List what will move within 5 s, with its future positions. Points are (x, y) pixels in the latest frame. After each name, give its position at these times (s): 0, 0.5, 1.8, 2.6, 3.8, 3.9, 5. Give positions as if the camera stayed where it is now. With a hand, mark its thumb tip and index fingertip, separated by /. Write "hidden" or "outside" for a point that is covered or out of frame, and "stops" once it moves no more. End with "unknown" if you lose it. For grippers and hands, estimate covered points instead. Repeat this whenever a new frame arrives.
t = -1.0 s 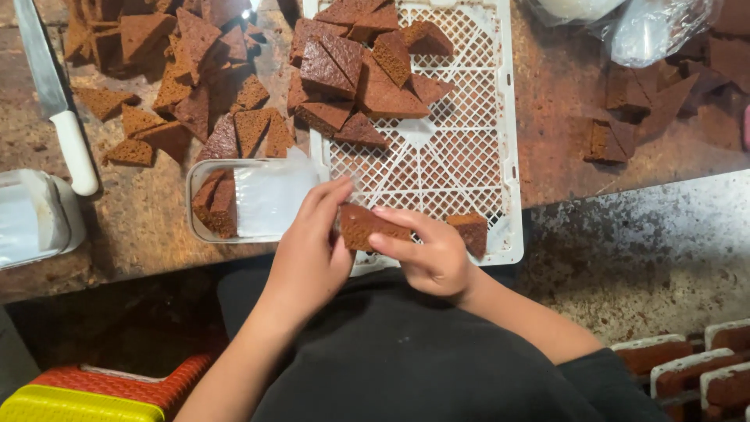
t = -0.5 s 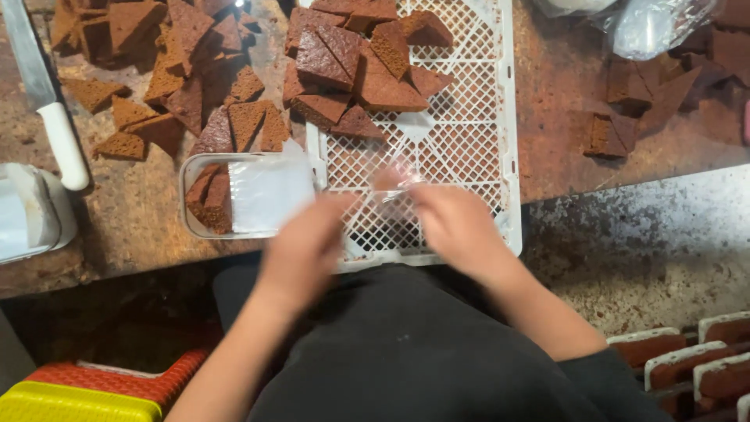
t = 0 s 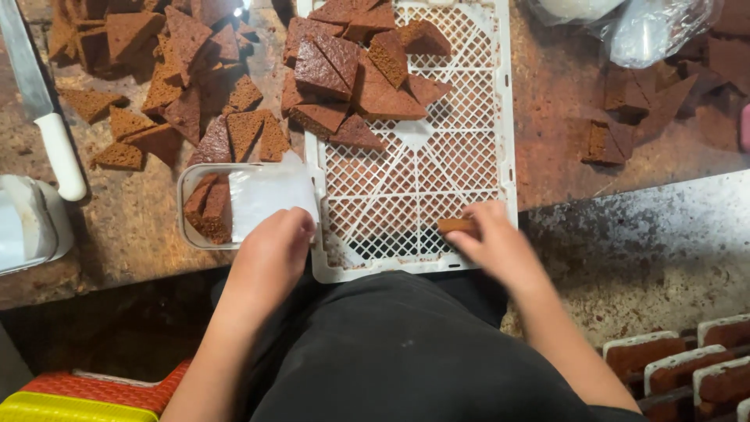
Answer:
triangular brown cake slice: (457, 226) (430, 195) hidden hidden hidden hidden hidden
triangular brown cake slice: (387, 97) (387, 97) (469, 109) hidden hidden hidden hidden
triangular brown cake slice: (355, 134) (355, 134) (355, 134) (355, 134) (336, 137) (342, 145) (346, 206)
left hand: (308, 233)/(305, 226) (304, 231)/(327, 205) (283, 218)/(288, 193) (307, 239)/(306, 237) (311, 231)/(307, 230) (300, 228)/(304, 220) (331, 210)/(355, 174)
right hand: (444, 243)/(460, 220) (438, 210)/(455, 185) (465, 121)/(475, 92) (412, 114)/(422, 91) (363, 150)/(341, 120) (352, 162)/(346, 127) (362, 227)/(354, 212)

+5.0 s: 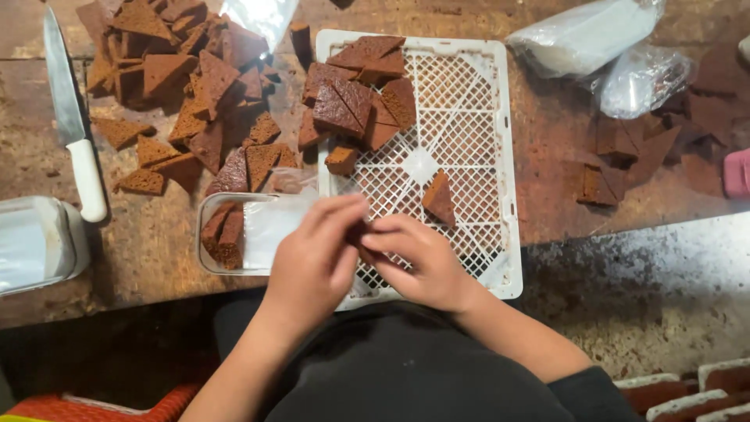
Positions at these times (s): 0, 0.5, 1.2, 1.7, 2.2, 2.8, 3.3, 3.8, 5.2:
triangular brown cake slice: (439, 198) (439, 198) (345, 239) hidden hidden hidden hidden hidden hidden
triangular brown cake slice: (342, 158) (342, 158) (342, 158) (342, 158) (365, 186) (387, 99) hidden hidden hidden
glossy triangular brown cake slice: (336, 111) (336, 111) (336, 111) (336, 111) (336, 111) (336, 111) (377, 126) (416, 214) hidden
glossy triangular brown cake slice: (356, 98) (356, 98) (356, 98) (356, 98) (356, 98) hidden hidden hidden (393, 223)
small clear plastic bag: hidden hidden hidden hidden (298, 222) (376, 114) hidden hidden hidden
left hand: (345, 242)/(370, 209) (317, 264)/(318, 250) (338, 244)/(358, 208) (324, 266)/(317, 252) (309, 240)/(308, 232) (327, 251)/(324, 222) (310, 256)/(318, 245) (345, 250)/(362, 207) (300, 258)/(306, 239)
right hand: (373, 258)/(367, 244) (471, 180)/(511, 122) (370, 249)/(345, 231) (350, 172)/(326, 129) (390, 206)/(374, 177) (387, 148)/(377, 105) (376, 156)/(375, 118) (438, 237)/(425, 209) (409, 241)/(402, 220)

